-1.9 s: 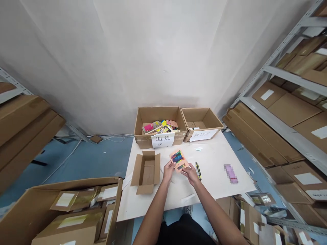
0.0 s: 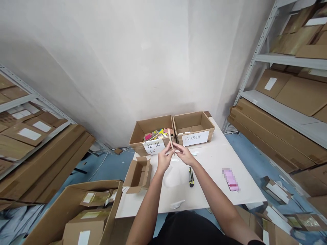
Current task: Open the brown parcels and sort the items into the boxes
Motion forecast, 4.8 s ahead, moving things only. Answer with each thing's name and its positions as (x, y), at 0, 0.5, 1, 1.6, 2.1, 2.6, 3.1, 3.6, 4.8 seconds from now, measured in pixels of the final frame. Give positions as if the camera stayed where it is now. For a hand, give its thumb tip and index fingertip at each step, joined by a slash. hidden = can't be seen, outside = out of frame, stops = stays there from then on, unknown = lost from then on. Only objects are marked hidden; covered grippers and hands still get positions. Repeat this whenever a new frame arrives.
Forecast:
pink flat pack with colorful print: (170, 140) (164, 136) (158, 134) hidden hidden hidden hidden hidden hidden
small open cardboard box: (138, 174) (138, 174) (138, 174) (138, 174) (138, 174) (141, 175) (146, 180) (162, 169) outside
clear plastic wrap: (175, 176) (175, 176) (175, 176) (175, 176) (177, 180) (154, 168) (157, 170) (160, 172) hidden
left hand: (173, 149)/(170, 142) (157, 139)/(157, 136) (154, 144)/(153, 141) (170, 189)/(168, 182) (180, 188)/(180, 182) (139, 191)/(137, 184) (140, 203)/(142, 202) (152, 188)/(154, 189) outside
right hand: (174, 153)/(171, 144) (168, 137)/(168, 134) (172, 140)/(174, 137) (181, 185)/(181, 178) (176, 177)/(176, 178) (155, 172)/(156, 170) unknown

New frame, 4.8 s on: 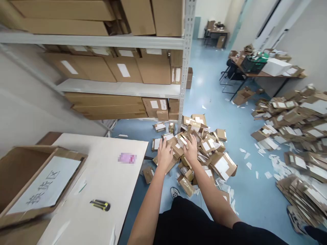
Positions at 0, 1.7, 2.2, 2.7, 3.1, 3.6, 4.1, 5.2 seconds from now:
black and yellow utility knife: (101, 205) (101, 205) (101, 205) (101, 205) (101, 205) (101, 205) (101, 205) (108, 205)

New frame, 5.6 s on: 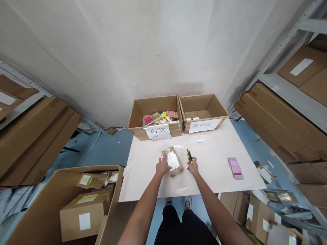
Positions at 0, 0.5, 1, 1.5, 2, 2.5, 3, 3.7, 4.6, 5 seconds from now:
small taped brown parcel with white labels: (173, 161) (167, 162) (166, 161) (167, 162) (168, 155) (172, 157) (171, 157) (172, 157) (176, 159) (175, 161)
black and yellow utility knife: (190, 157) (171, 157) (171, 157) (176, 170) (193, 170) (189, 164) (186, 160) (185, 161) (191, 149) (192, 159)
left hand: (172, 167)/(167, 154) (170, 169)/(167, 155) (169, 169)/(168, 154) (170, 167)/(168, 153) (171, 164)/(168, 157) (174, 161)/(174, 152) (176, 161)/(174, 152) (175, 162)/(174, 153) (173, 167)/(176, 161) (175, 170)/(175, 159)
right hand: (188, 162)/(189, 157) (173, 162)/(171, 154) (172, 163)/(172, 155) (177, 178)/(176, 168) (192, 170)/(195, 169) (187, 165)/(191, 161) (187, 163)/(187, 156) (185, 167)/(185, 160) (185, 151)/(194, 147) (185, 163)/(193, 157)

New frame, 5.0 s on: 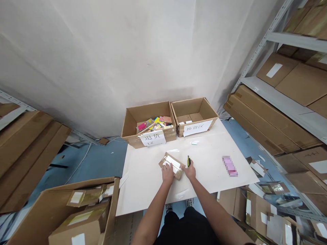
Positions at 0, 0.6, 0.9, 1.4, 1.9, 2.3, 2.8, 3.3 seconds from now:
small taped brown parcel with white labels: (172, 165) (180, 168) (180, 168) (179, 167) (180, 169) (181, 168) (186, 168) (186, 166)
black and yellow utility knife: (189, 162) (190, 163) (192, 165) (193, 167) (193, 166) (191, 162) (194, 158) (197, 162)
left hand: (173, 175)/(172, 164) (181, 175)/(179, 166) (182, 175)/(179, 167) (182, 175)/(179, 167) (177, 172)/(172, 162) (176, 169)/(174, 162) (185, 173)/(177, 167) (185, 170)/(181, 162)
right hand: (182, 166)/(190, 160) (192, 166)/(189, 160) (195, 171)/(190, 163) (197, 173)/(192, 167) (190, 169)/(193, 162) (188, 168)/(192, 160) (193, 163)/(194, 159) (199, 165)/(198, 161)

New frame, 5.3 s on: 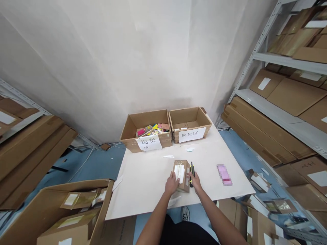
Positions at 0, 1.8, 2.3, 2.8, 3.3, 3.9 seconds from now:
small taped brown parcel with white labels: (181, 175) (148, 174) (150, 174) (150, 174) (151, 173) (154, 176)
black and yellow utility knife: (192, 174) (156, 176) (151, 165) (152, 169) (156, 188) (171, 180)
left hand: (178, 180)/(174, 174) (143, 177)/(143, 167) (147, 181)/(149, 168) (147, 180)/(149, 168) (146, 178)/(148, 167) (150, 183)/(156, 172)
right hand: (190, 172)/(190, 174) (153, 173)/(155, 177) (151, 168)/(154, 166) (150, 175)/(153, 170) (156, 192)/(157, 190) (169, 182)/(171, 178)

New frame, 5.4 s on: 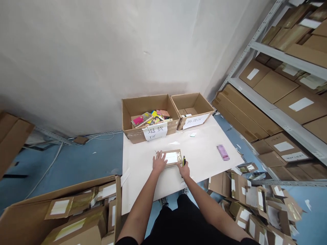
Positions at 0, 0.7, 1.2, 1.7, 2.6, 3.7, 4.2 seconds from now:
small taped brown parcel with white labels: (170, 158) (168, 159) (170, 160) (170, 160) (173, 157) (185, 160) (185, 160)
black and yellow utility knife: (184, 161) (181, 165) (185, 155) (185, 158) hidden (206, 156) (206, 156)
left hand: (166, 160)/(166, 153) (165, 164)/(168, 154) (172, 166)/(172, 158) (172, 166)/(171, 159) (171, 158)/(167, 151) (182, 159)/(179, 162) (181, 163)/(178, 162)
right hand: (179, 162)/(185, 161) (174, 165)/(181, 161) (186, 157)/(186, 152) (185, 161)/(183, 157) unknown

